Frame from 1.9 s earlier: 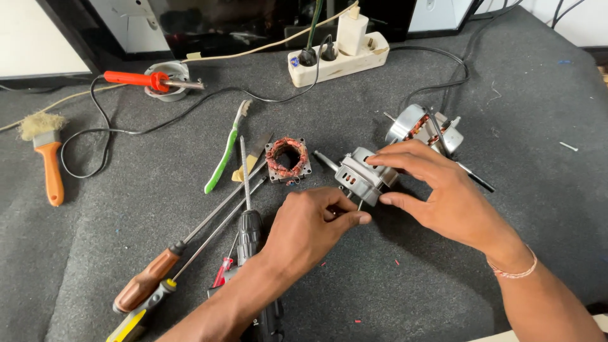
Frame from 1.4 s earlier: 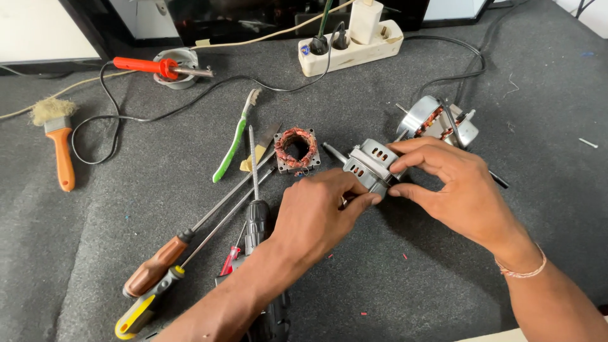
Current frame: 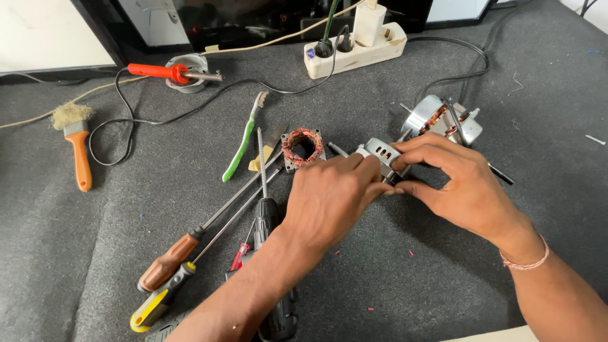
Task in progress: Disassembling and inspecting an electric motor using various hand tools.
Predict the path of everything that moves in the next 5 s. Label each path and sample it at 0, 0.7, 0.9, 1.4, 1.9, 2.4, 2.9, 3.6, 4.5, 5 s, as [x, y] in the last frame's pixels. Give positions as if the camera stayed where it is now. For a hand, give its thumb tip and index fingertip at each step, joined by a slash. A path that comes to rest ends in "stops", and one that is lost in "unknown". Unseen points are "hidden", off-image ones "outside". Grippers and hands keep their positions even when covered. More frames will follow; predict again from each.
silver motor with vented housing: [378, 161] [380, 161] [379, 160] [377, 162] [376, 165] [378, 165] [382, 163] [387, 164] [386, 175] [395, 175]
small metal screw: hidden hidden hidden hidden hidden hidden hidden hidden [411, 183] [400, 173]
left hand: [386, 185]/[366, 174] [383, 182]/[361, 180] [384, 179]/[366, 179] [380, 179]/[373, 177] [360, 173]/[332, 182] [343, 188]/[334, 188] [342, 181]/[335, 180] [345, 180]/[344, 177] [341, 175]/[343, 170] [392, 183]/[393, 172]
right hand: [401, 191]/[398, 168] [394, 193]/[396, 161] [395, 191]/[397, 160] [396, 192]/[396, 160] [396, 192]/[396, 163] [397, 191]/[395, 164] [398, 190]/[397, 164] [408, 190]/[410, 164] [408, 198]/[413, 179] [406, 192]/[404, 171]

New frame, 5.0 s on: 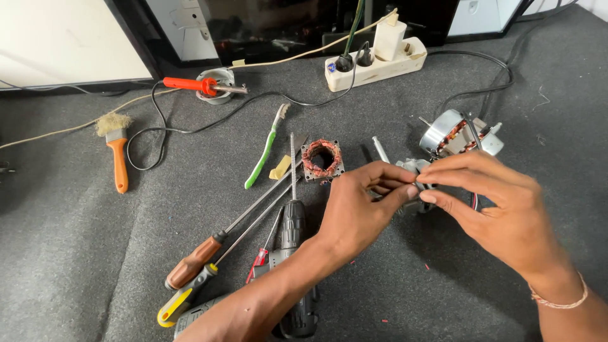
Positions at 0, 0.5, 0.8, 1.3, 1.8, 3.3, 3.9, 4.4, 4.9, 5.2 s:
small metal screw: [419, 184] [424, 179] [455, 171] hidden hidden hidden hidden hidden hidden hidden
left hand: [411, 194]/[412, 182] [419, 193]/[415, 169] [406, 188]/[408, 173] [419, 202]/[409, 155] [420, 202]/[402, 156] [414, 201]/[395, 161] [417, 199]/[395, 160] [417, 198]/[395, 160] [420, 197]/[398, 161] [418, 192]/[397, 159]
right hand: [425, 203]/[423, 182] [430, 200]/[431, 183] [461, 180]/[462, 165] [452, 192]/[447, 181] [447, 200]/[441, 185] [443, 205]/[443, 193] [448, 200]/[447, 188] [446, 204]/[444, 186] [450, 193]/[448, 184] [448, 190]/[444, 185]

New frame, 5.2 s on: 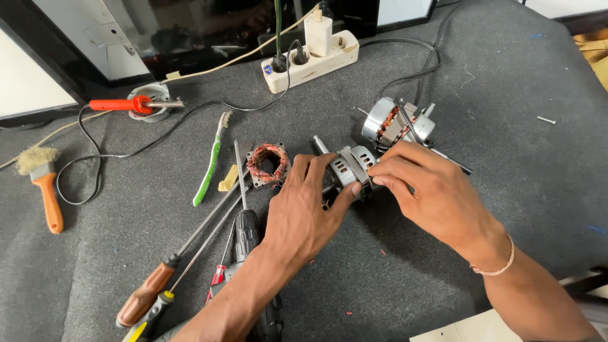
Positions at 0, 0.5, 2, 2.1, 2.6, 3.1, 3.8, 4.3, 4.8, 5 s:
right hand: [379, 181]/[374, 176] [382, 187]/[373, 177] [373, 191]/[371, 185] [373, 193]/[369, 185] stops

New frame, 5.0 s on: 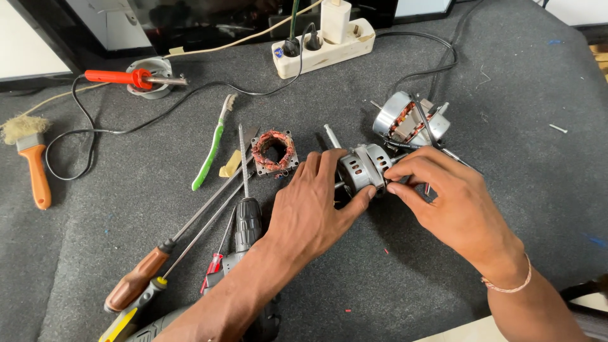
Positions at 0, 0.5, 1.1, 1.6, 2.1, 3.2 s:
right hand: [392, 192]/[394, 179] [392, 187]/[390, 176] [393, 192]/[392, 181] [393, 188]/[386, 178] [392, 188]/[387, 176] [381, 201]/[390, 178]

